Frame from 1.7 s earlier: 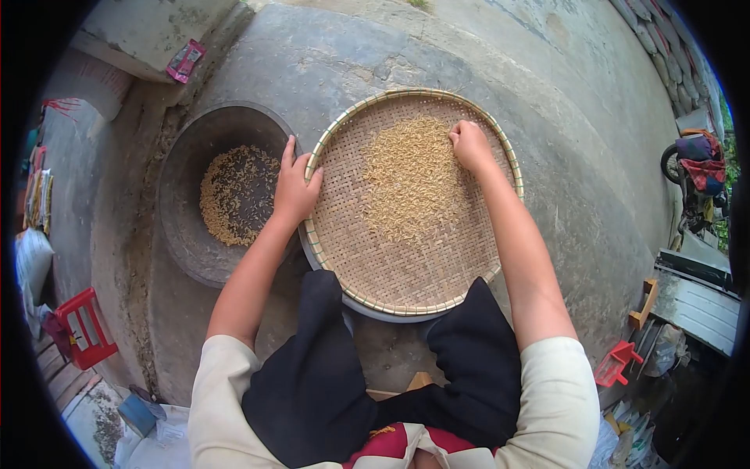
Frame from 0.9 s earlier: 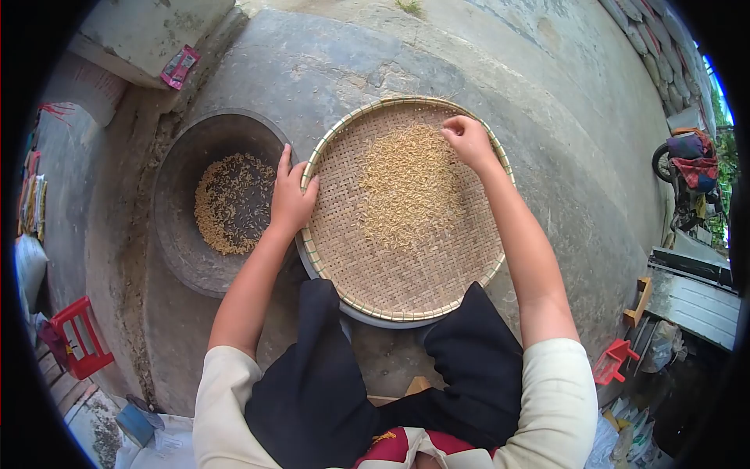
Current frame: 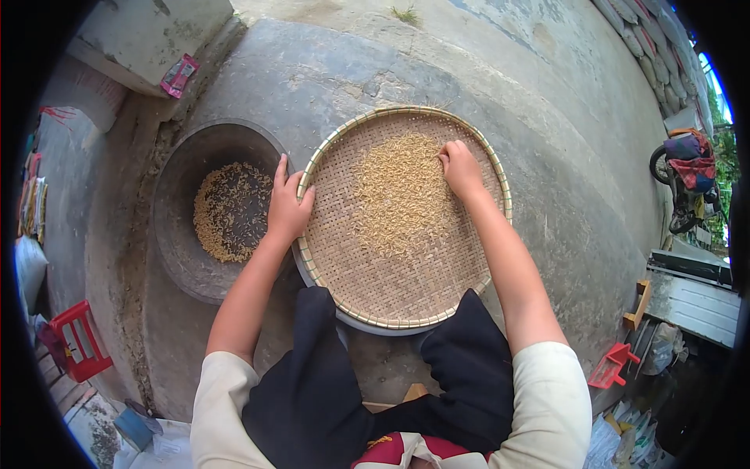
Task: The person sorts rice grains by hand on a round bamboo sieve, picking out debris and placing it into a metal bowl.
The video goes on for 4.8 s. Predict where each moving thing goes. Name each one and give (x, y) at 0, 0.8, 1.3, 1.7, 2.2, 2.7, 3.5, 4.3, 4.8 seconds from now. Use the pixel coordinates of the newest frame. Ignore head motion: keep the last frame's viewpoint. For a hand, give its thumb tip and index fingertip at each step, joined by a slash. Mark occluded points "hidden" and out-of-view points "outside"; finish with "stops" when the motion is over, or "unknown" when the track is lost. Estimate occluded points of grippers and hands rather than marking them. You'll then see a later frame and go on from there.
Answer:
left hand: (311, 189)/(303, 177) (350, 202)/(349, 188) (352, 198)/(350, 187) (349, 199)/(346, 184) (351, 193)/(347, 187) (351, 186)/(347, 182) (356, 194)/(352, 187) (354, 198)/(356, 190) (349, 197)/(349, 189)
right hand: (441, 156)/(444, 154) (465, 216)/(463, 207) (497, 221)/(496, 214) (496, 223)/(496, 218) (495, 227)/(496, 221) (494, 227)/(496, 221) (498, 220)/(496, 222) stops

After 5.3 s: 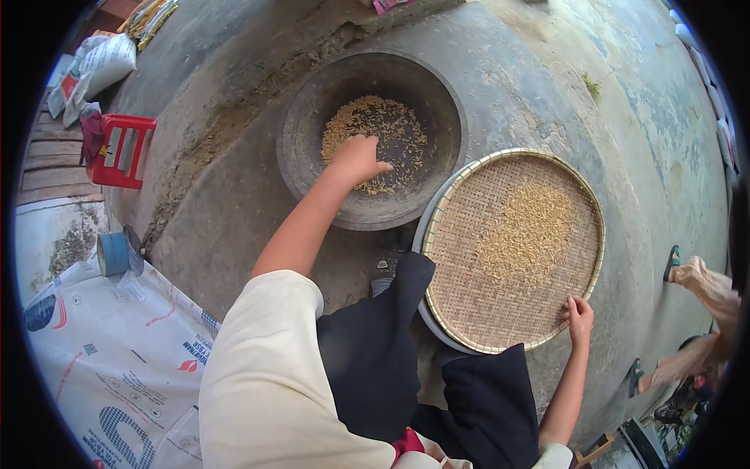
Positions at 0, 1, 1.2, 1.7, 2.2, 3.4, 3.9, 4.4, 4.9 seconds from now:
round woven bamboo sieve: (513, 250) (522, 255) (529, 260) (515, 253) (513, 252) hidden (514, 252) stops
left hand: (384, 170)/(370, 140) (474, 180)/(474, 154) (478, 185)/(497, 157) (471, 211)/(478, 204) (480, 209)/(480, 202) (492, 187)/(492, 181) (410, 172)/(399, 167) (500, 185)/(499, 177) (507, 183)/(504, 176)
right hand: (571, 298)/(568, 298) (530, 298)/(535, 277) (545, 324)/(550, 312) (565, 314)/(584, 308) (565, 311)/(585, 310) unknown

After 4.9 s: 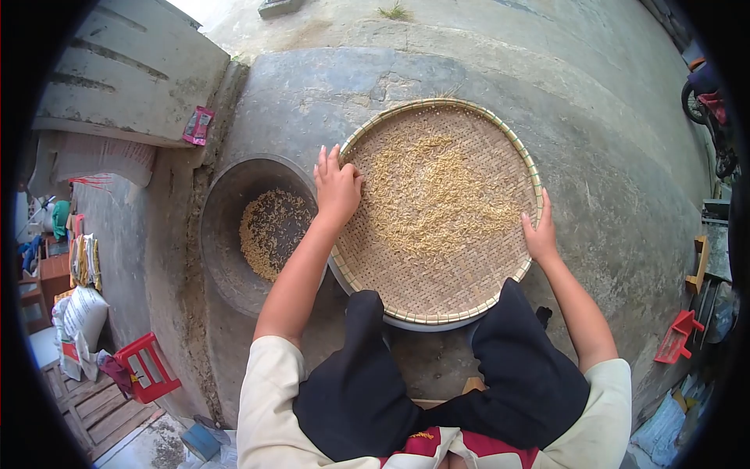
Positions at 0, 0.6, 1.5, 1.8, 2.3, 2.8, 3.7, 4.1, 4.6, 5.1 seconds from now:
left hand: (360, 177)/(353, 175) (366, 182)/(358, 180) (336, 194)/(339, 187) (358, 212)/(361, 199) (352, 217)/(349, 201) (365, 205)/(354, 200) (364, 199)/(356, 199) (365, 193)/(357, 187) (359, 192)/(357, 188) (291, 225)/(280, 217)

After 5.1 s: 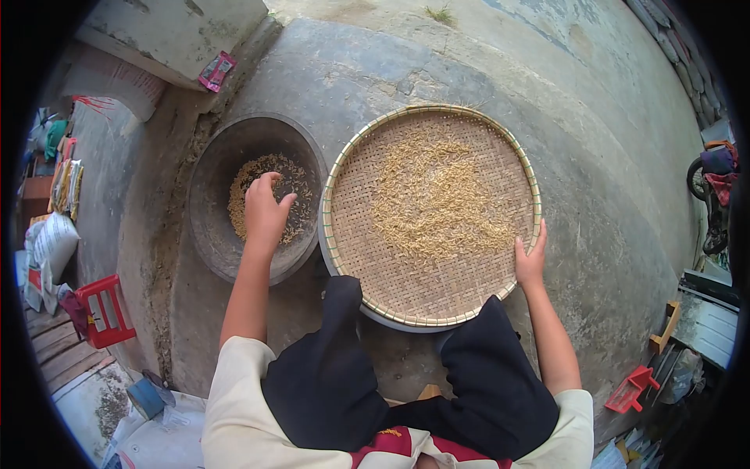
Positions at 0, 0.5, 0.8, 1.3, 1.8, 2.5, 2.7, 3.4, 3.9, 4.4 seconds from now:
left hand: (292, 193)/(283, 183) (356, 162)/(354, 154) (358, 162)/(355, 156) (365, 170)/(361, 166) (366, 176)/(360, 173) (360, 184)/(358, 179) (360, 181)/(362, 173) (363, 169)/(361, 153) (372, 157)/(372, 148) (380, 153)/(382, 141)

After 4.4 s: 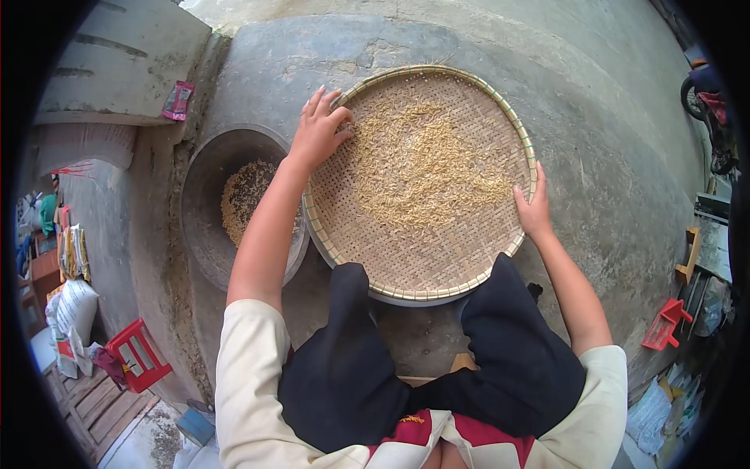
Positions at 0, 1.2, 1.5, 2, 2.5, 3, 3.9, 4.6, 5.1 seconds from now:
left hand: (348, 133)/(346, 121) (353, 116)/(346, 112) (352, 116)/(347, 112) (294, 130)/(291, 129) (297, 153)/(291, 131) (355, 129)/(355, 121) (334, 131)/(332, 128) (336, 125)/(342, 114) (343, 123)/(342, 117)

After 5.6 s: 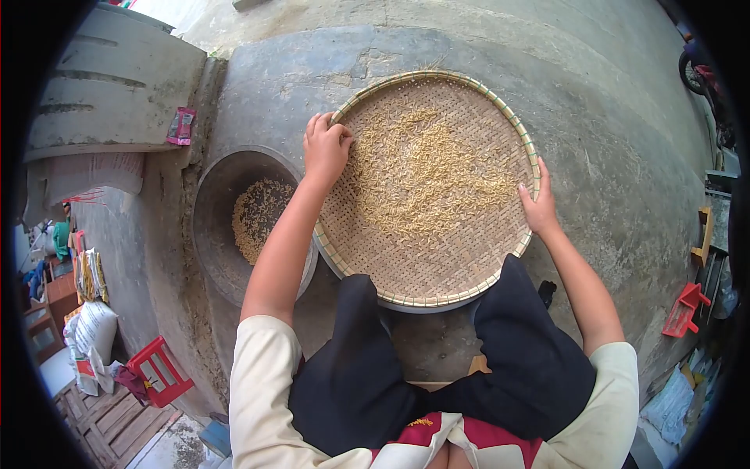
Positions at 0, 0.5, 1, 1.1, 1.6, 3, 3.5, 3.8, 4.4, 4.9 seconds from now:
left hand: (349, 140)/(346, 135) (348, 141)/(343, 139) (251, 212)/(240, 205) (266, 205)/(249, 188) (356, 151)/(355, 139) (350, 153)/(349, 144) (335, 159)/(330, 158) (250, 214)/(246, 217) (320, 175)/(306, 153) (317, 176)/(309, 158)

